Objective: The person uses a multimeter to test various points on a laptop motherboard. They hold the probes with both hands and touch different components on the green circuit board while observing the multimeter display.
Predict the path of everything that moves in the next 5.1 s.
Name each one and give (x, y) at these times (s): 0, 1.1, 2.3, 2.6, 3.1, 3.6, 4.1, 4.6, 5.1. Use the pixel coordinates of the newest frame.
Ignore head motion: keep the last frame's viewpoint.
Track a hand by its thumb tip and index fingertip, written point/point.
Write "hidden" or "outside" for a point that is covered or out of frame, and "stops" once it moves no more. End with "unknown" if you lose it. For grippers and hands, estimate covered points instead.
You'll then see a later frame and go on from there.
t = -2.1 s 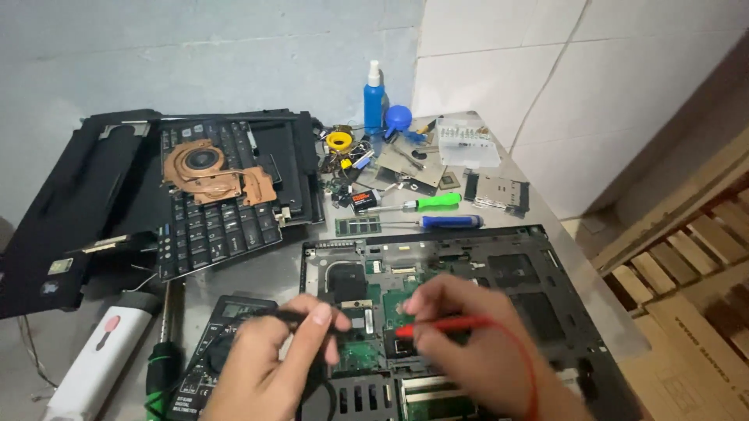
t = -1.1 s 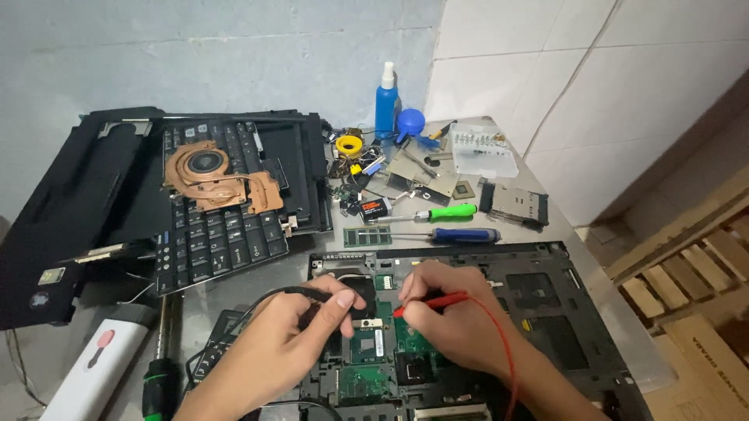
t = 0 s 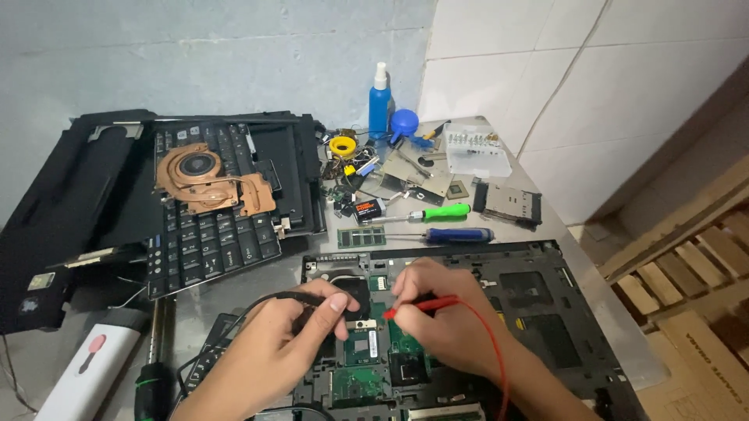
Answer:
red multimeter probe: (421, 306) (422, 309) (424, 309) (425, 302) (423, 308) (417, 312) (411, 314) (416, 312) (446, 272)
black multimeter probe: (321, 302) (321, 303) (323, 303) (323, 303) (322, 302) (326, 302) (324, 304) (325, 315) (307, 292)
left hand: (338, 303)/(338, 345) (338, 305)/(339, 345) (340, 305)/(340, 344) (341, 305)/(340, 347) (341, 307)/(339, 349) (339, 305)/(346, 321) (341, 303)/(353, 308) (347, 319)/(357, 316) (323, 293)/(331, 300)
right hand: (404, 315)/(413, 314) (406, 316)/(415, 315) (407, 316)/(414, 314) (407, 314)/(414, 313) (407, 316)/(413, 314) (403, 325)/(405, 315) (400, 328)/(395, 317) (398, 323)/(395, 316) (429, 274)/(421, 266)

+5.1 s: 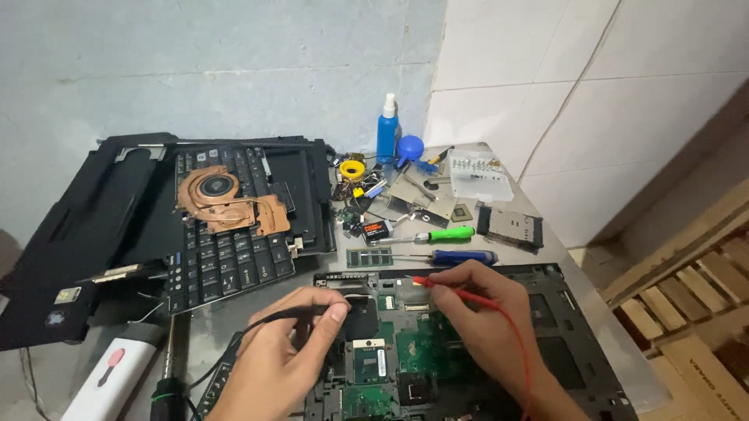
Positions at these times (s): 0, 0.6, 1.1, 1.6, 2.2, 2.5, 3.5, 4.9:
red multimeter probe: (454, 292) (448, 298) (452, 302) (444, 297) (438, 290) (429, 293) (447, 280) (445, 278)
black multimeter probe: (321, 310) (342, 328) (340, 316) (341, 307) (367, 285) (375, 278) (387, 271) (376, 291)
left hand: (337, 312)/(343, 319) (361, 333)/(372, 320) (349, 324)/(364, 317) (358, 315)/(358, 325) (374, 301)/(378, 297) (379, 300)/(382, 296) (391, 293)/(386, 301) outside
right hand: (438, 294)/(430, 287) (429, 304)/(427, 295) (434, 308)/(431, 302) (426, 297)/(422, 299) (426, 297)/(424, 299) (409, 311)/(415, 310) (437, 282)/(429, 290) (433, 280)/(426, 292)

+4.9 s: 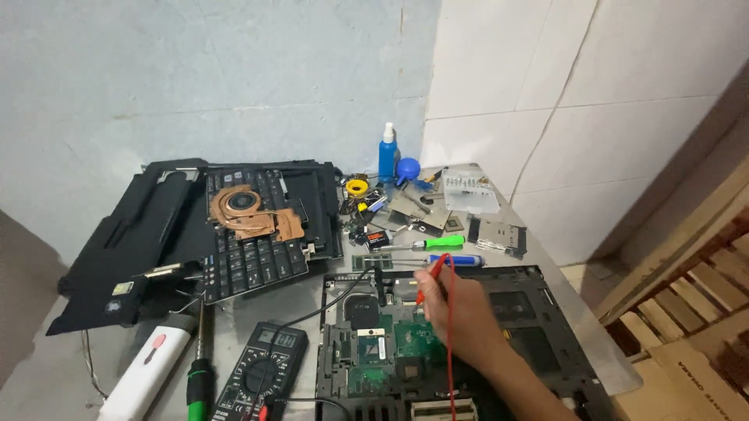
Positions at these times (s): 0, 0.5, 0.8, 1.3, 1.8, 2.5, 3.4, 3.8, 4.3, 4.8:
red multimeter probe: (432, 277) (423, 279) (424, 283) (429, 285) (428, 285) (424, 285) (425, 280) (450, 292) (430, 311) (420, 330)
black multimeter probe: (379, 282) (379, 282) (379, 282) (379, 282) (379, 282) (379, 282) (374, 292) (313, 307) (313, 329) (321, 341)
left hand: (268, 414)/outside (215, 393)/(207, 348) (243, 401)/(248, 384) (237, 389)/(245, 387) (243, 386)/(262, 383) (211, 359)/(222, 329) (386, 301)/(392, 299) (336, 301)/(357, 319) (326, 310)/(345, 344) (341, 333)/(354, 350)
right hand: (422, 279)/(417, 290) (412, 290)/(415, 300) (413, 287)/(410, 295) (415, 291)/(413, 303) (413, 294)/(410, 303) (411, 293)/(410, 299) (410, 290)/(411, 294) (432, 287)/(427, 283) (416, 316)/(411, 321) (407, 337)/(401, 341)

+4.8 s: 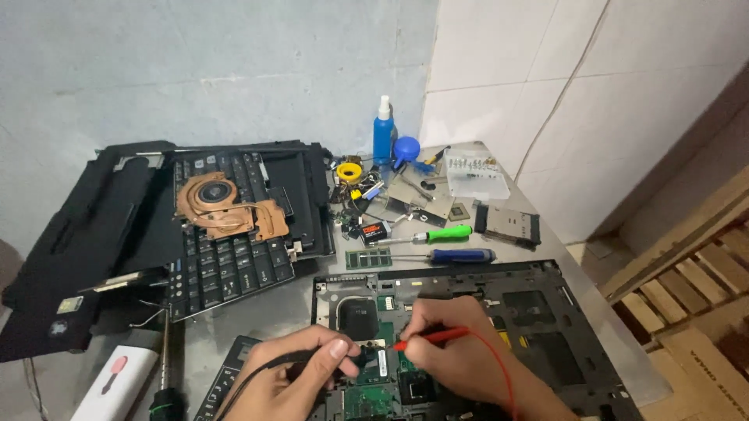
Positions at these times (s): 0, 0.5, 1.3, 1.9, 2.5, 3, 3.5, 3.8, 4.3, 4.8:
red multimeter probe: (431, 338) (436, 338) (424, 340) (416, 336) (402, 332) (381, 370) (441, 345) (495, 384) (580, 342) (590, 307)
black multimeter probe: (316, 353) (317, 365) (310, 349) (314, 346) (317, 347) (311, 347) (310, 352) (313, 361) (362, 379) (480, 311)
left hand: (340, 344)/(355, 362) (344, 357)/(356, 371) (330, 345)/(344, 350) (333, 343)/(345, 353) (335, 346)/(348, 350) (330, 344)/(344, 346) (331, 347)/(344, 354) (337, 356)/(351, 371) (383, 380)/(396, 368) (492, 318)/(500, 321)
right hand: (416, 347)/(409, 350) (420, 349)/(417, 354) (410, 351)/(405, 355) (401, 351)/(403, 352) (392, 349)/(394, 344) (381, 385)/(374, 364) (421, 357)/(407, 336) (469, 390)/(462, 378) (553, 341)/(543, 322) (565, 309)/(551, 304)

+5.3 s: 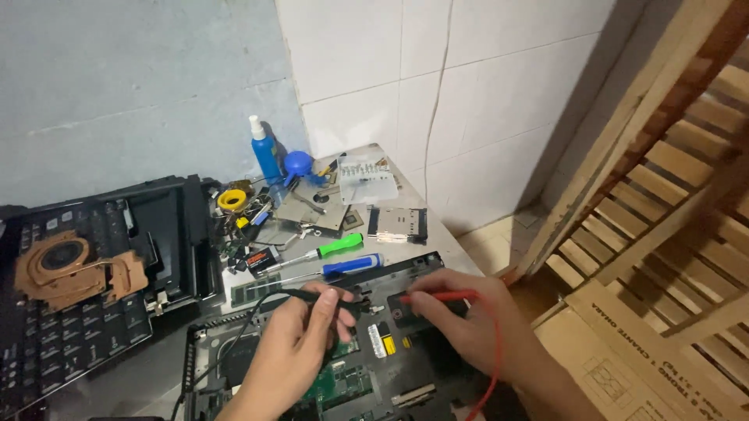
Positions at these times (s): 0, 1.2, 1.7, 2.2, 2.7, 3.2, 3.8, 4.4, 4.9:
red multimeter probe: (439, 296) (413, 289) (404, 292) (402, 291) (391, 291) (362, 262) (361, 266) stops
black multimeter probe: (325, 299) (308, 295) (306, 294) (300, 292) (296, 291) (283, 285) (274, 284) (310, 276) (223, 291)
left hand: (331, 294)/(349, 305) (317, 289)/(332, 300) (317, 287)/(333, 298) (306, 282)/(323, 291) (301, 282)/(321, 290) (300, 283)/(309, 292) (292, 282)/(305, 295) (322, 290)/(318, 291) (248, 293)/(269, 303)
right hand: (416, 303)/(410, 299) (399, 293)/(389, 293) (386, 295)/(379, 298) (385, 299)/(378, 295) (375, 298)/(368, 299) (349, 279)/(355, 281) (351, 281)/(359, 279) (351, 284)/(353, 275) (353, 286)/(357, 282)

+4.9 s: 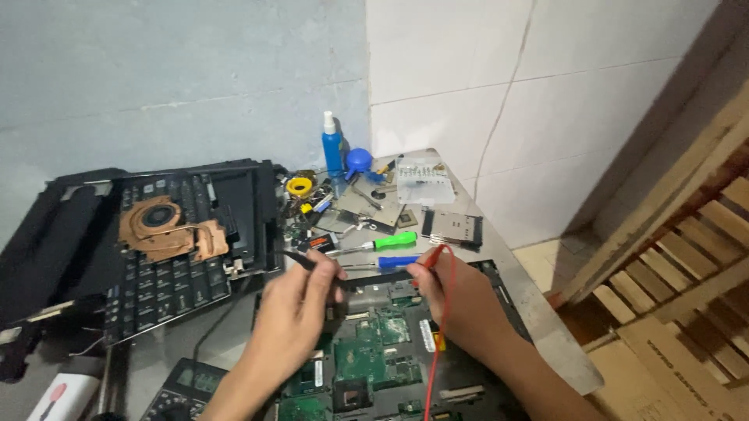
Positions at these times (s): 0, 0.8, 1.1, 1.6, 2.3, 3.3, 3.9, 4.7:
red multimeter probe: (428, 263) (431, 264) (443, 262) (429, 308) (434, 314) stops
black multimeter probe: (307, 262) (293, 271) (258, 283) (322, 326) (343, 306) (342, 314) (342, 317) (347, 348)
left hand: (328, 267)/(342, 279) (302, 266)/(313, 281) (261, 279)/(286, 281) (340, 342)/(346, 350) (356, 309)/(362, 329) (361, 326)/(368, 349) (360, 324)/(371, 340) (373, 339)/(365, 353)
right hand: (417, 276)/(421, 274) (417, 276)/(423, 276) (427, 268)/(426, 263) (397, 303)/(417, 316) (407, 305)/(433, 323) stops

